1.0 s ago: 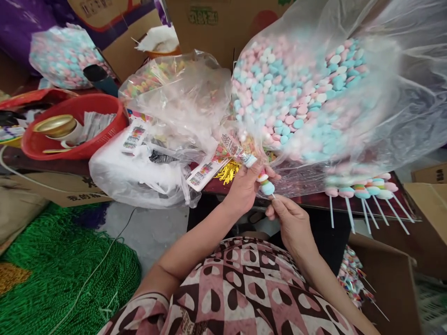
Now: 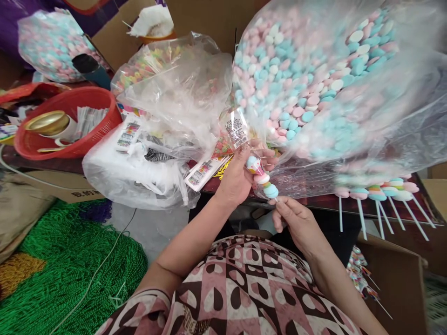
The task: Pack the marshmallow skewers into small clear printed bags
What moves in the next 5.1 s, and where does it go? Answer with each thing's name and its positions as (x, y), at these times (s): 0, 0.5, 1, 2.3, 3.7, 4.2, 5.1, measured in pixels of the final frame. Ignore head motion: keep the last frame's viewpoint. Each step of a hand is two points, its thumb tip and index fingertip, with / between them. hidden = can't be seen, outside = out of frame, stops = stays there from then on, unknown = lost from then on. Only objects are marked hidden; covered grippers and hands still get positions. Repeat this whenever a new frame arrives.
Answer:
pastel marshmallow skewer: (263, 180) (287, 155) (292, 152) (306, 179) (288, 194) (279, 189) (271, 181)
small clear printed bag: (244, 144) (240, 152) (256, 169) (256, 164) (258, 172) (257, 170) (265, 156)
left hand: (248, 142)/(263, 144) (248, 142)/(262, 144) (262, 155)/(260, 155) (235, 145)/(239, 164) (250, 149)/(246, 164) (258, 151)/(260, 153) (284, 177)/(286, 179)
right hand: (276, 201)/(270, 204) (280, 187)/(276, 189) (284, 180)/(281, 180) (312, 209)/(306, 208) (314, 216)/(309, 209) (301, 210)/(297, 205) (282, 203)/(277, 205)

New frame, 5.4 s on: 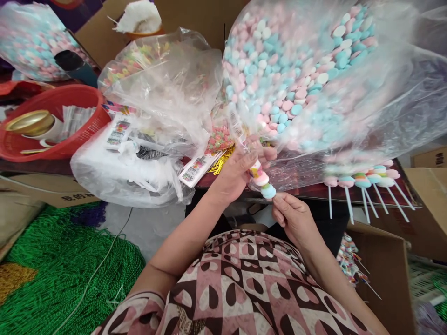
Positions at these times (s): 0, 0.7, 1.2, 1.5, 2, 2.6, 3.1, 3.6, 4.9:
pastel marshmallow skewer: (260, 178) (262, 174) (257, 173) (255, 175) (256, 168) (255, 178) (257, 174) (256, 162) (272, 174)
small clear printed bag: (244, 145) (249, 152) (245, 154) (242, 154) (246, 143) (241, 164) (247, 159) (254, 144) (278, 164)
left hand: (258, 152)/(259, 148) (268, 154)/(271, 171) (273, 171)/(275, 171) (256, 151)/(258, 160) (259, 154)/(265, 160) (246, 144)/(246, 158) (254, 148)/(255, 156) (266, 170)/(263, 172) (273, 176)/(275, 163)
right hand: (274, 195)/(270, 199) (275, 192)/(270, 202) (273, 196)/(269, 200) (272, 198)/(267, 204) (270, 201)/(265, 200) (278, 198)/(274, 206) (278, 195)/(271, 202) (291, 182)/(285, 182) (278, 186)/(276, 191)

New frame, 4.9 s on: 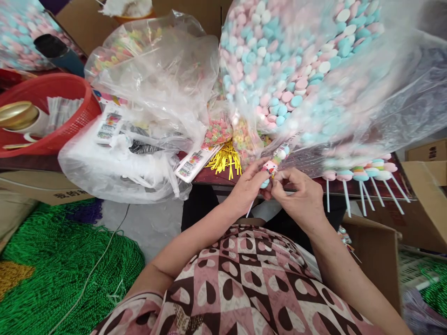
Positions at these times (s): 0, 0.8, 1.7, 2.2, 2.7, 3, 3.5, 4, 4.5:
pastel marshmallow skewer: (271, 167) (270, 167) (266, 158) (252, 168) (259, 158) (264, 152) (273, 163) (271, 164) (269, 163)
small clear printed bag: (277, 157) (274, 155) (261, 136) (236, 152) (250, 141) (266, 136) (283, 149) (278, 152) (279, 147)
left hand: (273, 169)/(275, 157) (272, 173)/(272, 157) (272, 164)/(276, 163) (236, 125)/(244, 140) (259, 150)/(262, 154) (276, 166)/(270, 152) (277, 175)/(276, 159) (274, 173)/(280, 162) (270, 176)/(272, 161)
right hand: (278, 180)/(275, 185) (279, 171)/(273, 169) (267, 190)/(261, 184) (270, 191)/(263, 187) (269, 183)/(261, 186) (283, 179)/(276, 178) (279, 169)/(273, 165) (277, 168)/(273, 168) (273, 176)/(269, 179)

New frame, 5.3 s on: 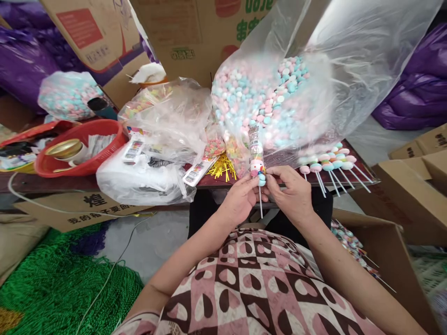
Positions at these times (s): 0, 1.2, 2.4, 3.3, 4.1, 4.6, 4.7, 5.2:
pastel marshmallow skewer: (258, 166) (248, 166) (241, 164) (241, 167) (243, 166) stops
small clear printed bag: (256, 149) (249, 158) (233, 156) (237, 156) (245, 156) stops
left hand: (264, 176)/(265, 176) (249, 171)/(242, 173) (246, 182)/(247, 190) (240, 164)/(247, 163) (246, 164)/(251, 163) stops
right hand: (269, 174)/(263, 174) (258, 179)/(255, 180) unknown

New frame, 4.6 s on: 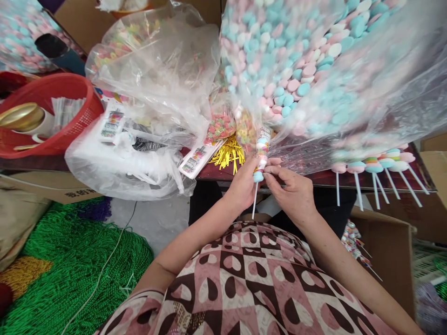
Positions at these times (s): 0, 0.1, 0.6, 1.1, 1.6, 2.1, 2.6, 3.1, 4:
pastel marshmallow skewer: (261, 161) (262, 161) (263, 159) (269, 158) (273, 160) (274, 161) (272, 156) (271, 155) (283, 160)
small clear printed bag: (263, 147) (264, 147) (263, 148) (273, 149) (278, 152) (278, 153) (273, 149) (272, 149) (288, 153)
left hand: (264, 155)/(271, 156) (265, 155)/(270, 156) (265, 157)/(269, 156) (272, 170)/(273, 163) (270, 171)/(271, 173) (274, 175)/(268, 172) (274, 170)/(263, 169) (275, 168)/(264, 166) (274, 169)/(276, 161)
right hand: (266, 173)/(260, 173) (268, 173)/(262, 174) (273, 170)/(269, 172) (275, 174)/(274, 177) (275, 177)/(274, 179) (275, 181)/(275, 184) (275, 171)/(275, 165) (278, 169)/(274, 164) (279, 177)/(276, 178)

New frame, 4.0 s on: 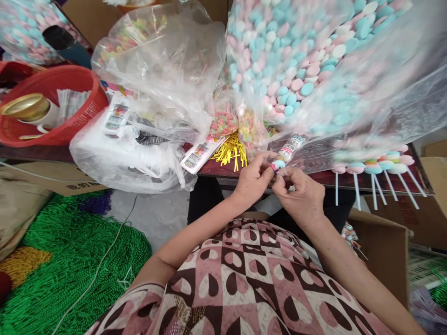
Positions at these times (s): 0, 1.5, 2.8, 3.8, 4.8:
pastel marshmallow skewer: (283, 158) (292, 154) (263, 167) (262, 170) (257, 167)
small clear printed bag: (288, 151) (294, 144) (257, 160) (257, 161) (254, 157)
left hand: (274, 167)/(276, 158) (281, 171)/(285, 168) (264, 143)/(262, 146) (265, 147)/(262, 151) (266, 145)/(267, 153)
right hand: (279, 175)/(275, 175) (284, 179)/(279, 192) (282, 178)/(280, 186) (270, 183)/(270, 189) (268, 189)/(260, 194)

